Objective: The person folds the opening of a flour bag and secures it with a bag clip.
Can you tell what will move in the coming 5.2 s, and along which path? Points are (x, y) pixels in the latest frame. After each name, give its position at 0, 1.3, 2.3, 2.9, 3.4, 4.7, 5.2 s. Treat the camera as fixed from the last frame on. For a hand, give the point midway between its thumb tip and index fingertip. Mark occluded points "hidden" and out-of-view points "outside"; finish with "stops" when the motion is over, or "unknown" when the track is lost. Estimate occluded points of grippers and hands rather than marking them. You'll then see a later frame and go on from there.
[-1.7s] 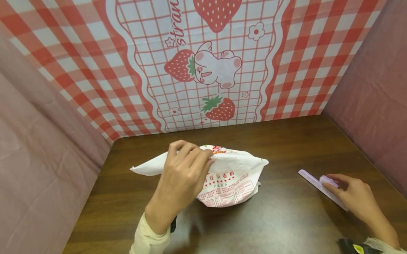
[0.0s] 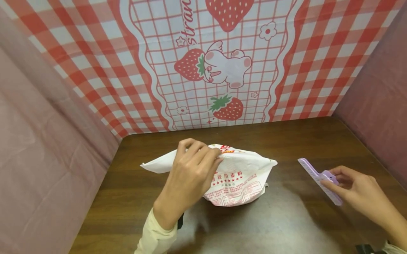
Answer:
purple bag clip: (322, 180) (300, 164) (263, 145) (236, 147) (237, 148) (239, 154) (243, 155)
right hand: (328, 179) (313, 171) (277, 154) (250, 153) (251, 153) (253, 157) (257, 158)

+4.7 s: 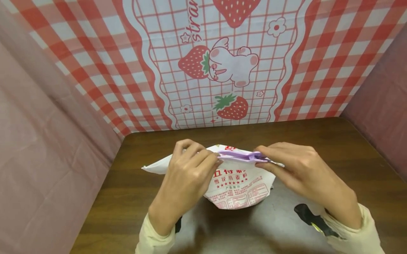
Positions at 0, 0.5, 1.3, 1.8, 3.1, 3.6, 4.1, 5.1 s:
purple bag clip: (246, 157) (251, 158) (253, 161) (252, 162) (262, 164) (258, 163) (259, 165) (265, 167)
right hand: (261, 161) (265, 162) (266, 166) (267, 167) (267, 165) (265, 166) (264, 169) (272, 162)

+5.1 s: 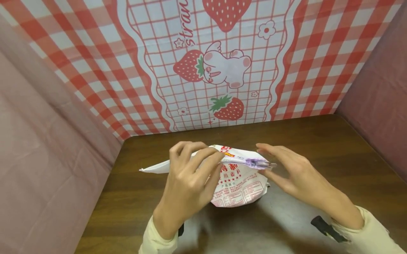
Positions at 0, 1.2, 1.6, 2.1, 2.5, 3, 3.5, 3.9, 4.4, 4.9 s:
white flour bag with red print: (228, 178) (226, 177) (226, 177) (226, 177) (224, 172) (224, 167) (224, 160) (223, 155) (223, 148) (222, 142)
left hand: (226, 160) (201, 195) (219, 193) (224, 191) (224, 186) (223, 181) (223, 176) (223, 170) (221, 163) (221, 157)
right hand: (263, 160) (271, 184) (265, 183) (258, 182) (258, 179) (255, 174) (252, 169) (251, 165) (250, 160) (248, 151)

